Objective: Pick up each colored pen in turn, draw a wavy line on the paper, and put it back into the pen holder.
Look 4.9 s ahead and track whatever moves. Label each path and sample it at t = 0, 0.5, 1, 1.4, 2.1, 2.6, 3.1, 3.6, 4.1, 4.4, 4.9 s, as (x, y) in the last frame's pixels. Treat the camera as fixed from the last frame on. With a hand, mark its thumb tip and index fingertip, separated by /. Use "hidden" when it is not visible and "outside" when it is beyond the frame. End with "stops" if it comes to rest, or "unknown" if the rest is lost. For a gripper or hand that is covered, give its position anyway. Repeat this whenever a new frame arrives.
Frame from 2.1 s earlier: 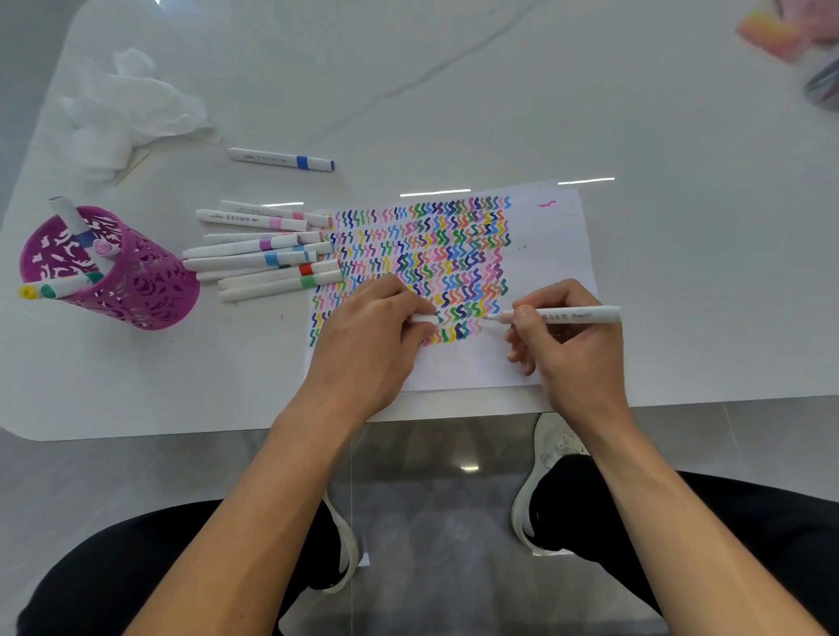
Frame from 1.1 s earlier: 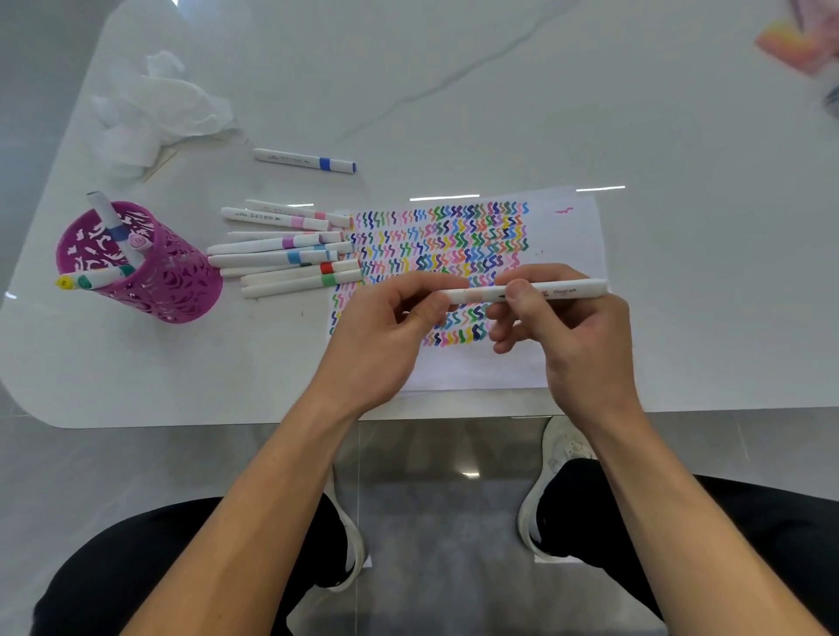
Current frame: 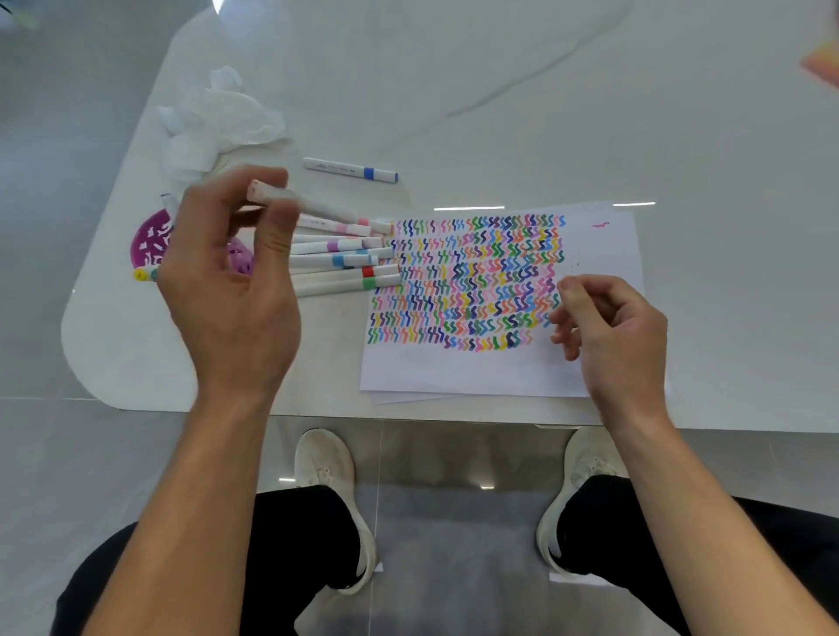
white marker with peach band: (305, 205) (180, 223) (208, 231) (208, 234) stops
white marker with light green band: (346, 285) (346, 285) (346, 285) (346, 285) (359, 285) (371, 287) (481, 310) (538, 326) (540, 341) (572, 329) (550, 310)
white cap of light green marker: hidden hidden hidden hidden hidden hidden hidden (501, 302) (506, 331) (497, 315) (480, 300)
left hand: (277, 191)/(274, 178) (152, 203)/(155, 173) (201, 234)/(196, 208) (269, 237)/(252, 195) (358, 293)/(350, 279) (367, 290)/(365, 276) (476, 301)/(492, 238) (506, 305)/(497, 300) (508, 325)/(517, 318) (497, 313)/(505, 303) (481, 297)/(486, 286)
right hand: (568, 283)/(561, 291) (560, 283)/(554, 290) (554, 290)/(550, 299) (556, 291)/(553, 299) (568, 293)/(563, 299) (569, 295)/(565, 300) (536, 309)/(536, 310) (521, 328)/(525, 316) (511, 340)/(522, 342) (550, 323)/(552, 313) (574, 322)/(551, 285)

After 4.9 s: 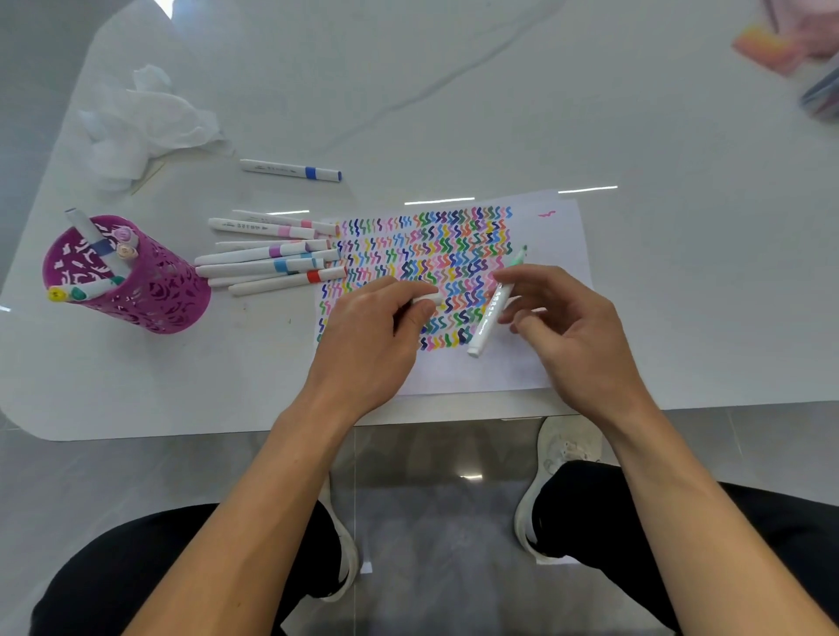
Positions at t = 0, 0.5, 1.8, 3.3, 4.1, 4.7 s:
white marker with light green band: (496, 304) (551, 324) (554, 335) (508, 294) (509, 299) (372, 245)
white cap of light green marker: (427, 299) (437, 316) (432, 319) (441, 312) hidden hidden
left hand: (426, 296)/(433, 283) (442, 315)/(444, 300) (435, 315)/(439, 301) (432, 313)/(444, 303) (433, 318)/(448, 306) (345, 236)/(344, 225)
right hand: (522, 314)/(494, 279) (513, 308)/(522, 308) (516, 322)/(522, 327) (482, 291)/(476, 297) (476, 297)/(465, 303) (483, 285)/(482, 268)

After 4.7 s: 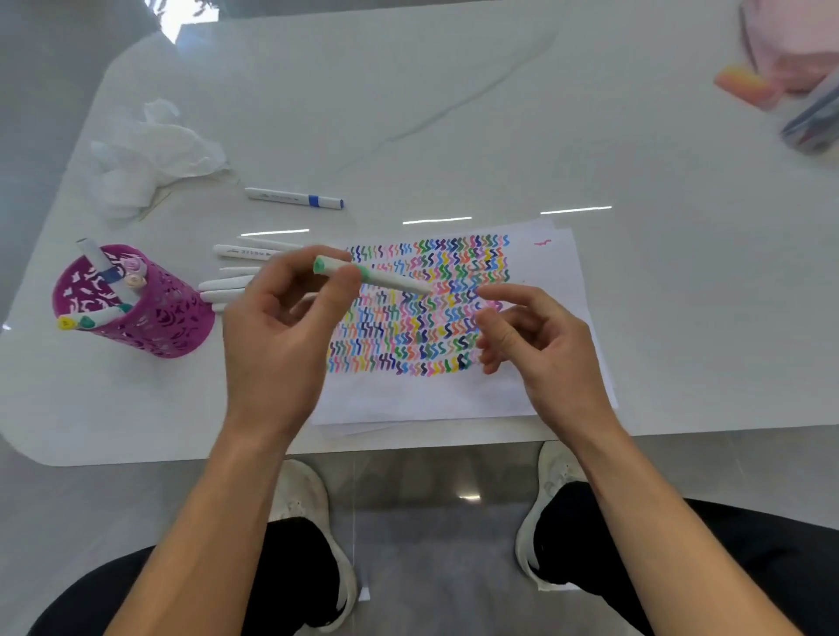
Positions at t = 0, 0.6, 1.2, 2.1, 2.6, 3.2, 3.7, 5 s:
white marker with light green band: (374, 277) (26, 235) (111, 274) (119, 293) stops
white marker with red band: (289, 306) (289, 306) (289, 306) (300, 304) (315, 318) (380, 306) (452, 354) (501, 349)
white cap of red marker: hidden hidden hidden hidden hidden hidden (428, 332) (444, 338)
left hand: (348, 268)/(348, 258) outside (116, 267)/(107, 243) (301, 305)/(303, 281) (317, 315)/(306, 306) (376, 312)/(381, 283) (438, 335)/(439, 322) (448, 334)/(452, 333)
right hand: (481, 312)/(480, 295) (479, 313)/(473, 304) (474, 313)/(468, 305) (486, 313)/(483, 304) (493, 312)/(489, 302) (478, 320)/(474, 313) (437, 358)/(432, 335) (477, 343)/(477, 334)

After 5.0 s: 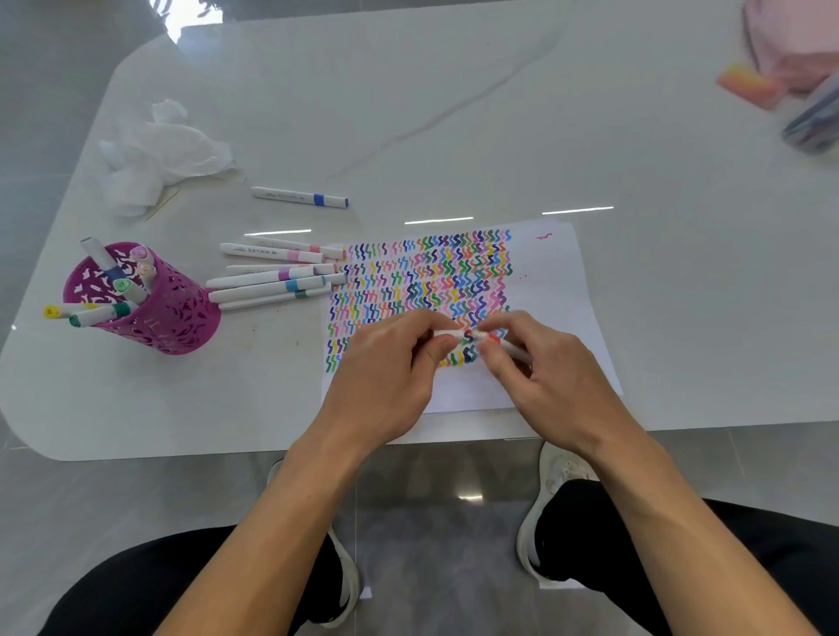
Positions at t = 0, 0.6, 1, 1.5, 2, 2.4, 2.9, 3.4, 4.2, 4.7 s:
white marker with red band: (505, 346) (522, 333) (543, 332) (564, 338) (554, 342) (556, 345) (565, 326) (521, 327) (516, 326) (503, 316)
white cap of red marker: (448, 334) (425, 317) (430, 323) (434, 345) (429, 344) (430, 342) (432, 325) (453, 333) hidden hidden
left hand: (452, 330)/(456, 330) (432, 322)/(430, 307) (437, 327)/(437, 313) (446, 345)/(441, 330) (438, 340)/(438, 329) (437, 339)/(436, 328) (433, 327)/(441, 311) (438, 334)/(457, 328) (435, 338)/(460, 326) (447, 318)/(457, 312)
right hand: (481, 340)/(481, 332) (542, 313)/(509, 289) (506, 331)/(507, 312) (523, 332)/(523, 337) (512, 336)/(514, 338) (517, 342)/(515, 346) (531, 308)/(529, 304) (490, 314)/(494, 324) (487, 317)/(485, 327) (489, 311)/(485, 307)

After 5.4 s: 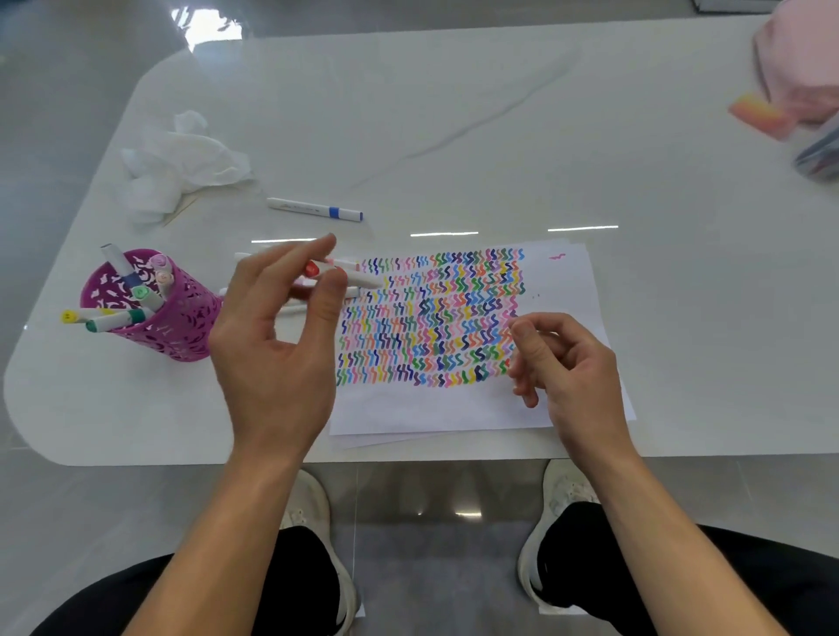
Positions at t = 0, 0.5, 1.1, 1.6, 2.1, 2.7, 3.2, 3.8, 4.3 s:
white marker with red band: (343, 275) (113, 269) (148, 285) (147, 293) (145, 300) stops
white marker with gray-green band: (291, 310) (291, 310) (291, 310) (291, 310) (291, 310) (311, 320) (316, 328) (374, 300) (449, 331)
left hand: (328, 266)/(326, 236) (75, 257)/(51, 210) (144, 285)/(153, 258) (196, 287)/(188, 261) (306, 308)/(318, 290) (322, 320)/(321, 298) (331, 327)/(330, 315) (374, 298)/(383, 274) (431, 324)/(428, 307)
right hand: (518, 325)/(512, 330) (506, 326)/(499, 330) (485, 335)/(486, 338) (488, 336)/(487, 338) (504, 336)/(503, 337) (516, 336)/(516, 337) (513, 335)/(513, 337) (505, 338)/(506, 338) (468, 355)/(470, 321)

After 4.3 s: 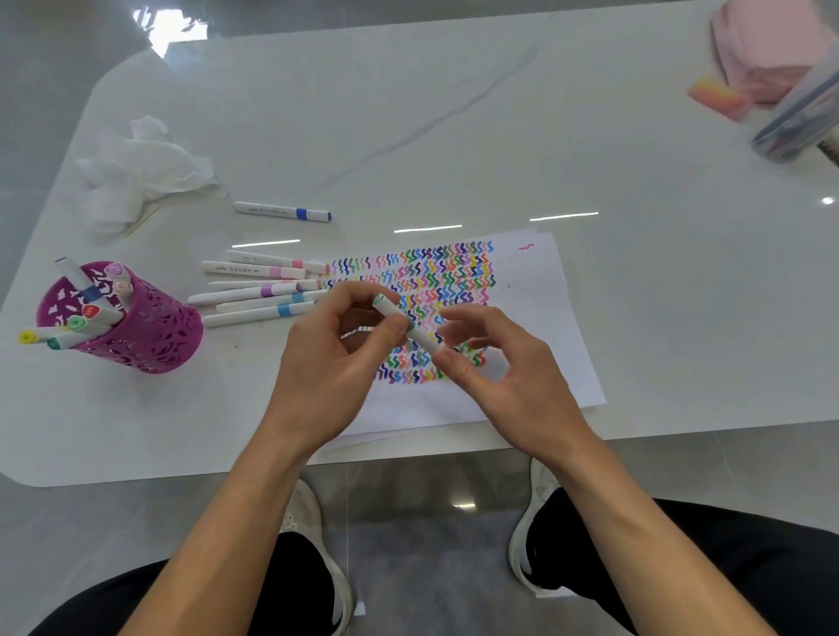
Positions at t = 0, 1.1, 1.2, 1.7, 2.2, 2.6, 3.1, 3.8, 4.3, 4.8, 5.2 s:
white marker with gray-green band: (413, 328) (460, 365) (461, 367) (462, 368) (487, 350) (506, 329) (546, 349) (545, 366) (546, 369) (547, 330) (504, 312)
white cap of gray-green marker: hidden (423, 358) (424, 358) (425, 358) (408, 341) (397, 331) (410, 344) (408, 349) (407, 347) (400, 346) (420, 337)
left hand: (397, 321)/(393, 304) (420, 354)/(433, 348) (420, 353)/(433, 348) (416, 354)/(431, 349) (415, 338)/(419, 329) (406, 332)/(404, 319) (419, 348)/(420, 334) (414, 349)/(416, 337) (411, 347)/(415, 337) (405, 349)/(405, 337) (418, 335)/(425, 325)
right hand: (435, 350)/(437, 316) (430, 365)/(453, 376) (429, 367)/(462, 382) (425, 367)/(478, 386) (460, 339)/(476, 357) (523, 327)/(482, 307) (518, 333)/(508, 334) (509, 360)/(534, 365) (511, 363)/(537, 369) (516, 325)/(527, 321) (512, 303)/(492, 302)

